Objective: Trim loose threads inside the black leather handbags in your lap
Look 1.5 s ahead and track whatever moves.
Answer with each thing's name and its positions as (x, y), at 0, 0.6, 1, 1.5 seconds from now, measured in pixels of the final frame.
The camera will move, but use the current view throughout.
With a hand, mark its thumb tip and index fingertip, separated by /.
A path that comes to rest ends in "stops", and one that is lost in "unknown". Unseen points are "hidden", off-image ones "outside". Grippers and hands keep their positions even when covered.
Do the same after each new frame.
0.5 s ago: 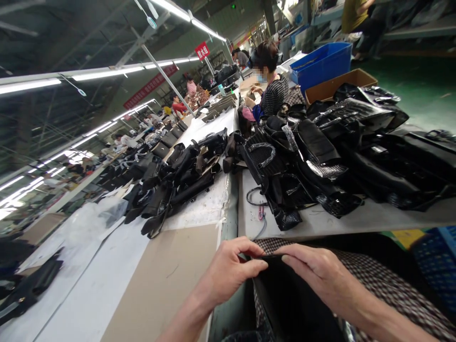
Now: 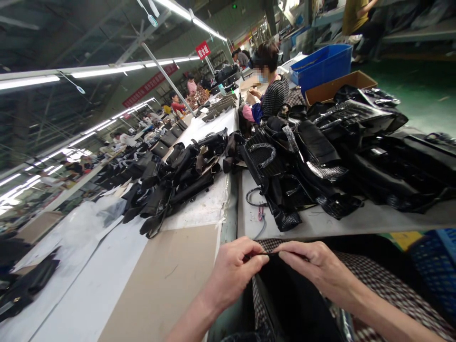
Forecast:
black leather handbag: (292, 302) (298, 315) (295, 319) (301, 321)
left hand: (265, 260)/(267, 261) (272, 257)/(275, 263) (256, 266)/(265, 256) (260, 260)/(266, 260)
right hand: (282, 255)/(270, 255) (283, 266)/(273, 264) (274, 259)/(264, 260) (277, 257)/(270, 260)

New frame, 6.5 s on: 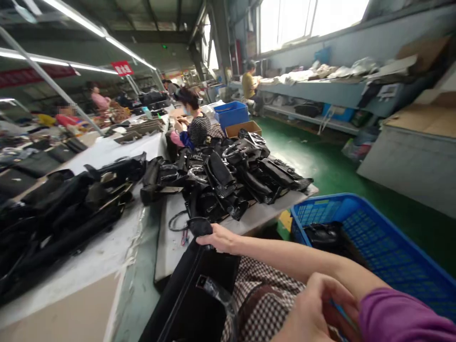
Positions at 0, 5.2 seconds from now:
black leather handbag: (191, 296) outside
left hand: outside/(357, 313) (178, 341)/outside
right hand: (195, 237)/(198, 241) (164, 295)/(164, 299)

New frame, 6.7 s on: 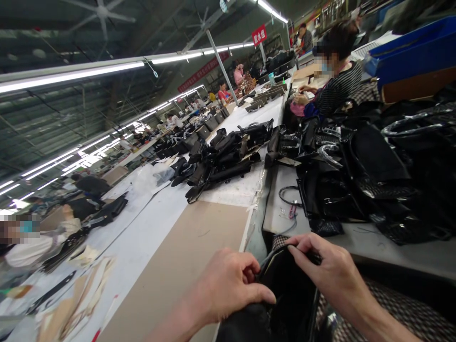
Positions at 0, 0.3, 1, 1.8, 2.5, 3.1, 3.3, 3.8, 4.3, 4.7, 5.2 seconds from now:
black leather handbag: (279, 302) (288, 299) (295, 291) (294, 293) (315, 280) (302, 277) (301, 277) (300, 279) (301, 282) (291, 281) (295, 287)
left hand: (273, 298)/(258, 289) (260, 277)/(257, 290) (278, 255)/(271, 272) (294, 257)/(293, 258) (275, 213)/(282, 215) (283, 238)/(305, 232) (302, 240)/(304, 238) (300, 229)/(298, 235) (293, 236)/(293, 246) (290, 240)/(288, 251) (288, 247)/(289, 259)
right hand: (293, 247)/(302, 259) (294, 244)/(302, 256) (299, 247)/(307, 259) (301, 252)/(313, 255) (358, 264)/(336, 294) (330, 285)/(328, 256) (326, 287)/(315, 259) (326, 278)/(311, 252) (318, 266)/(299, 248) (303, 251)/(285, 235) (304, 260)/(287, 242)

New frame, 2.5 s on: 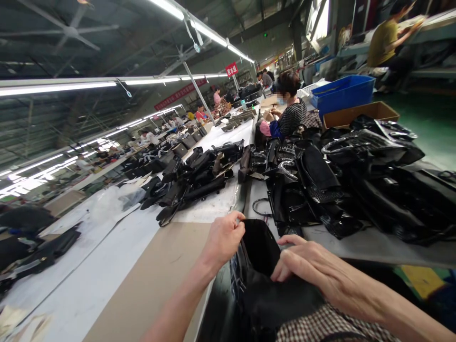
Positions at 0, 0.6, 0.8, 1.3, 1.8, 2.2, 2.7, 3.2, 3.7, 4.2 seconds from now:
black leather handbag: (267, 280) (264, 284) (264, 284) (262, 285) (260, 287) (252, 289) (257, 294) (256, 293) (254, 292) (253, 288)
left hand: (240, 226)/(247, 227) (247, 249)/(264, 240) (262, 248)/(263, 246) (261, 238)/(259, 244) (254, 245)/(254, 255) (251, 250)/(250, 260) (250, 256)/(250, 267) (245, 272)/(243, 258) (239, 265)/(245, 261) (237, 264)/(239, 249)
right hand: (283, 256)/(278, 288) (289, 286)/(286, 259) (287, 289)/(278, 264) (284, 281)/(273, 259) (275, 270)/(261, 256) (264, 258)/(250, 246) (266, 267)/(253, 253) (268, 258)/(254, 240) (256, 252)/(249, 251) (254, 255)/(246, 250)

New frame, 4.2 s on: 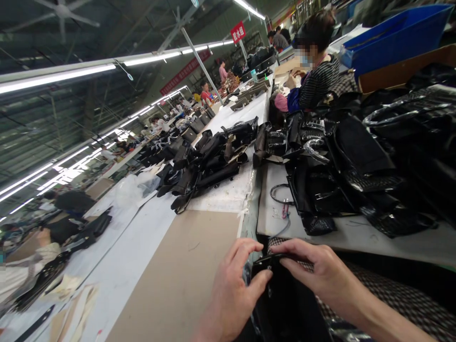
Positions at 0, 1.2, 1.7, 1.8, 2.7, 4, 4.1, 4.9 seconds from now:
black leather handbag: (285, 304) (298, 316) (298, 315) (298, 315) (291, 312) (290, 317) (290, 316) (295, 316)
left hand: (262, 270)/(264, 253) (271, 270)/(276, 277) (272, 266)/(274, 278) (272, 266)/(274, 279) (272, 284)/(266, 267) (258, 285)/(266, 278) (258, 283)/(265, 277) (267, 283)/(272, 291)
right hand: (283, 260)/(271, 252) (298, 267)/(279, 252) (294, 266)/(279, 256) (295, 267)/(279, 256) (294, 261)/(280, 253) (289, 266)/(278, 257) (289, 269)/(278, 258) (294, 265)/(281, 256)

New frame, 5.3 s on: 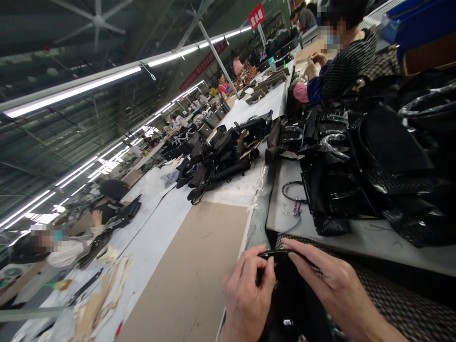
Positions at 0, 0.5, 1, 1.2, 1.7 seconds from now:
black leather handbag: (292, 302) (294, 302) (288, 304) (285, 302) (274, 300)
left hand: (267, 263)/(269, 273) (268, 257)/(263, 261) (274, 277)/(267, 256) (266, 266)/(269, 257) (260, 262)/(267, 259)
right hand: (297, 260)/(284, 245) (295, 262)/(285, 252) (280, 251)/(272, 251) (279, 250)/(271, 250) (276, 251)/(270, 255)

